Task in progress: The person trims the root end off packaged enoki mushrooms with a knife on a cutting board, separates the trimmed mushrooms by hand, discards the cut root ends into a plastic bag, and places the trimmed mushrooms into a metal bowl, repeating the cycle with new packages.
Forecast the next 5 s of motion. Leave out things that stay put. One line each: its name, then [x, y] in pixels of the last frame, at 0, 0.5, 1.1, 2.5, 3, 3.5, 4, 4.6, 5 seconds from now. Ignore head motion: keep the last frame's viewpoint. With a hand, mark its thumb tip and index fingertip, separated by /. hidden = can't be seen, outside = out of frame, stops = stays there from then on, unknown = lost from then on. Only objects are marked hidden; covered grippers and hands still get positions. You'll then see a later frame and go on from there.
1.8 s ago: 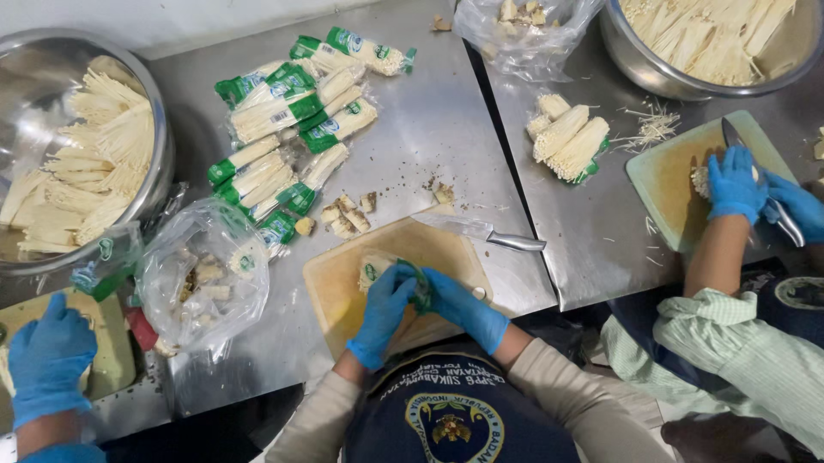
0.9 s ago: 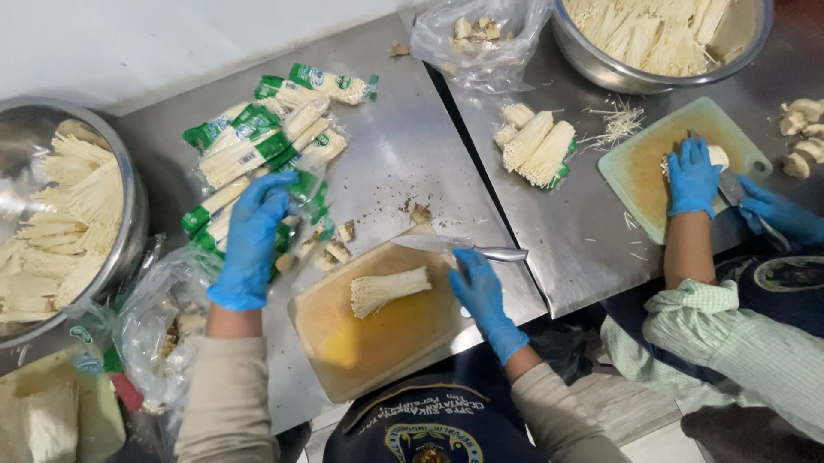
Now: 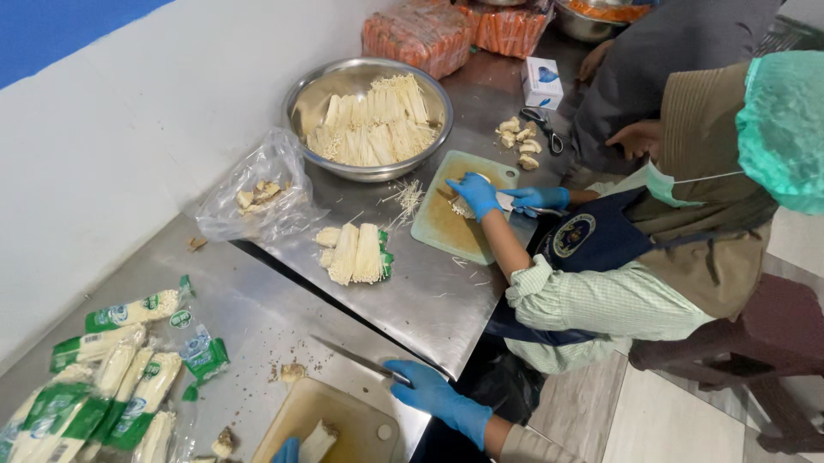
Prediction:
steel kitchen knife: [367, 364] [366, 379] [345, 440] [328, 433] [364, 435] [349, 399] [375, 459] outside outside
bunch of enoki mushrooms: [317, 442] [314, 458] outside outside outside outside outside outside outside
enoki root end piece: hidden [324, 425] [324, 433] [324, 431] [327, 426] [318, 361] stops
left hand: [314, 425]/[297, 396] outside/[294, 455] [337, 440]/[301, 426] [335, 441]/[315, 434] [337, 441]/[312, 430] [338, 462]/[295, 436] outside/[299, 443] [316, 459]/[291, 439] [317, 459]/[291, 439]
right hand: [391, 386]/[385, 361] [392, 407]/[385, 381] [376, 459]/[368, 435] [358, 446]/[353, 443] [394, 440]/[390, 434] [373, 417]/[368, 408] outside/[396, 451] outside/[380, 459] outside/[380, 460]

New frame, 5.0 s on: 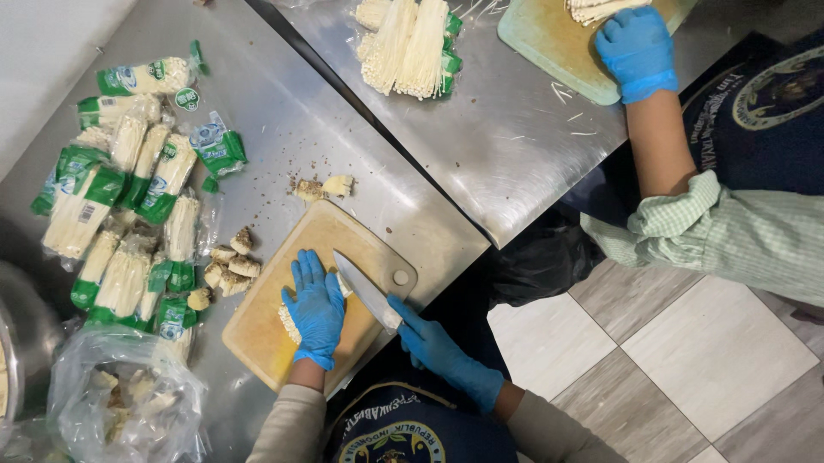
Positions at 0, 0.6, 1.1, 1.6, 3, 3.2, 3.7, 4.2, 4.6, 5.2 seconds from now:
steel kitchen knife: [375, 300] [370, 301] [364, 306] [369, 312] [366, 311] [368, 314] [368, 314] [369, 314] [367, 309] [413, 279]
bunch of enoki mushrooms: [314, 306] [314, 302] [313, 302] [315, 301] [312, 305] [311, 305] [311, 304] [308, 305] [284, 312] [303, 306]
left hand: [333, 277]/[310, 252] [335, 275]/[311, 251] [335, 278]/[310, 252] [353, 295]/[333, 265] [350, 289]/[331, 268] [349, 288]/[331, 267] [352, 287]/[331, 264] [336, 286]/[323, 270] [235, 310]/[235, 291] [300, 299]/[281, 278]
right hand: [401, 329]/[392, 297] [392, 331]/[386, 297] [384, 334]/[380, 298] [386, 332]/[382, 296] [385, 336]/[381, 302] [389, 338]/[385, 304] [387, 337]/[384, 302] [390, 337]/[385, 303] [393, 336]/[386, 303] [431, 301]/[426, 270]

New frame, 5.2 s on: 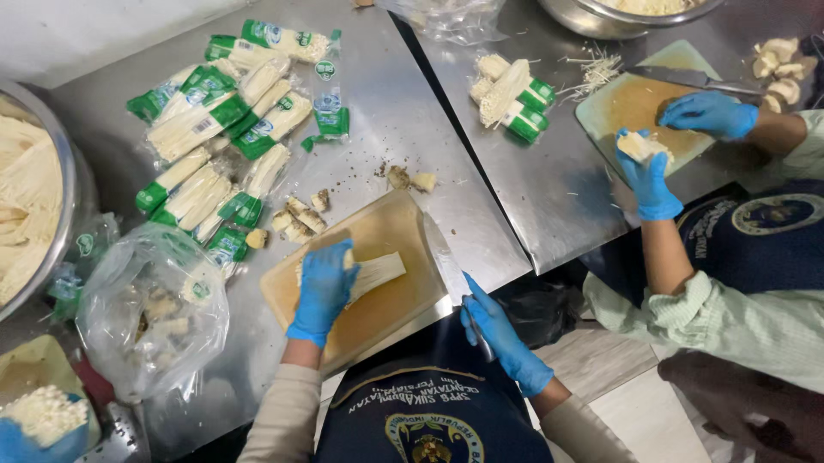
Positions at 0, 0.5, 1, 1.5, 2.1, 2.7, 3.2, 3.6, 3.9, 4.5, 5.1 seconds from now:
steel kitchen knife: [455, 280] [440, 251] [379, 246] [419, 268] [420, 268] [412, 255] [393, 292] [394, 302] [396, 301] [387, 301] [402, 204]
bunch of enoki mushrooms: [357, 273] [354, 291] [357, 280] [357, 286] [360, 285] [356, 280] [354, 291] stops
left hand: [356, 266]/[347, 242] [380, 326]/[372, 300] [402, 300]/[370, 281] [403, 269]/[370, 278] [404, 268]/[375, 278] [404, 269]/[372, 279] [369, 319]/[343, 327] [372, 311]/[350, 329] [372, 312]/[353, 331] [372, 313]/[353, 332] [367, 331]/[348, 313]
right hand: [468, 303]/[465, 277] [465, 275]/[461, 255] [404, 259]/[399, 245] [449, 278]/[439, 262] [446, 272]/[445, 268] [440, 263]/[436, 254] [432, 295]/[421, 283] [423, 300]/[415, 292] [426, 299]/[420, 292] [413, 295]/[410, 292] [430, 225]/[422, 209]

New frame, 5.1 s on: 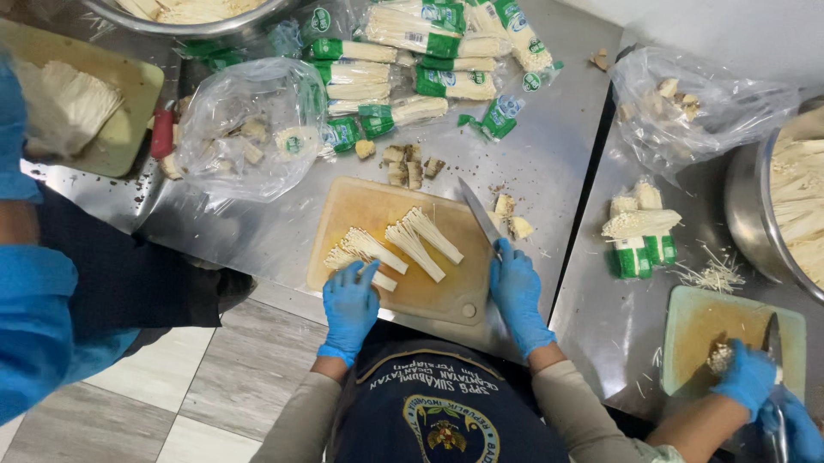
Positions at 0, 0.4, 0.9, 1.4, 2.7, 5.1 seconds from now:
bunch of enoki mushrooms: [391, 253] [394, 248] [404, 245] [429, 248] [437, 242] outside
left hand: [374, 290]/[375, 264] [378, 282]/[383, 275] [388, 275]/[401, 269] [379, 266]/[397, 257] [364, 191]/[382, 182] unknown
right hand: [491, 261]/[497, 244] [422, 284]/[437, 263] [435, 269]/[444, 262] [452, 258]/[471, 246] [453, 244]/[464, 229] outside

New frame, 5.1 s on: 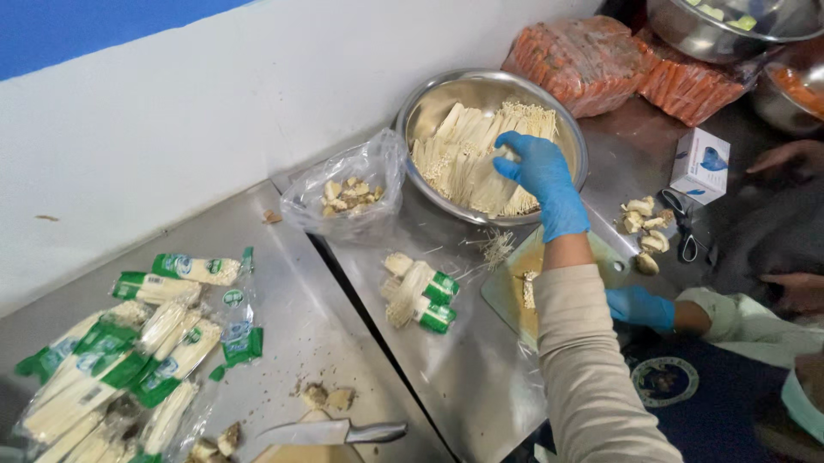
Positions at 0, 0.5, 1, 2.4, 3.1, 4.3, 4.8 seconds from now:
steel kitchen knife: [328, 433] [328, 433] [328, 433] [328, 433] [328, 433] [343, 414] [310, 451]
bunch of enoki mushrooms: [511, 165] [507, 187] [506, 178] hidden hidden hidden hidden
right hand: [496, 163]/[499, 147] [495, 173]/[492, 168] [500, 165]/[504, 144] outside outside [374, 434]/[370, 415] outside/[338, 453]

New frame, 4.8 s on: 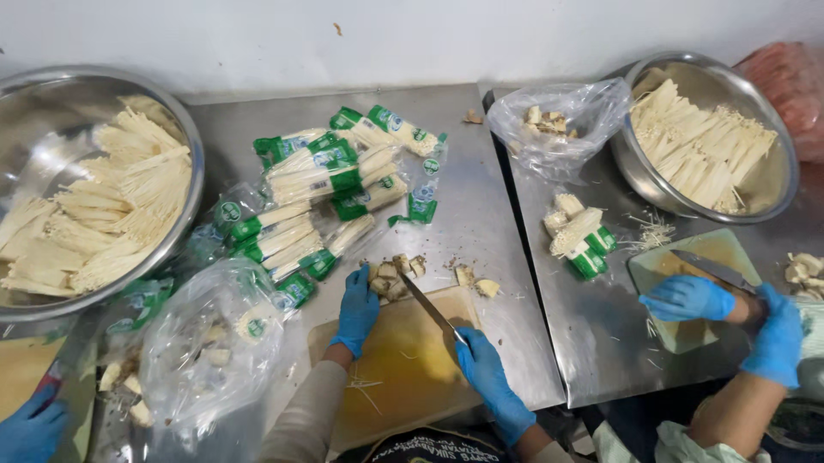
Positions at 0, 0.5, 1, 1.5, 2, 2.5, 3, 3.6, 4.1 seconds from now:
steel kitchen knife: [436, 318] [457, 326] [460, 324] [462, 321] [478, 324] stops
green and clear enoki package: [339, 247] [347, 234] [350, 236] [352, 231] [421, 303] [449, 351] [466, 341] [459, 318] [460, 307]
left hand: [372, 288]/[367, 259] [349, 248]/[331, 219] [370, 251]/[365, 235] [364, 231]/[348, 211] [400, 275]/[406, 257] [442, 318]/[447, 313] [462, 325]/[463, 318] [458, 307]/[457, 303] [451, 309]/[455, 307]
right hand: [459, 342]/[458, 330] [484, 349]/[483, 332] [486, 344]/[485, 323] [493, 338]/[494, 314] [461, 288]/[454, 262] [463, 317]/[459, 307] [473, 320]/[475, 316] [461, 300]/[457, 299] [449, 289]/[449, 298]

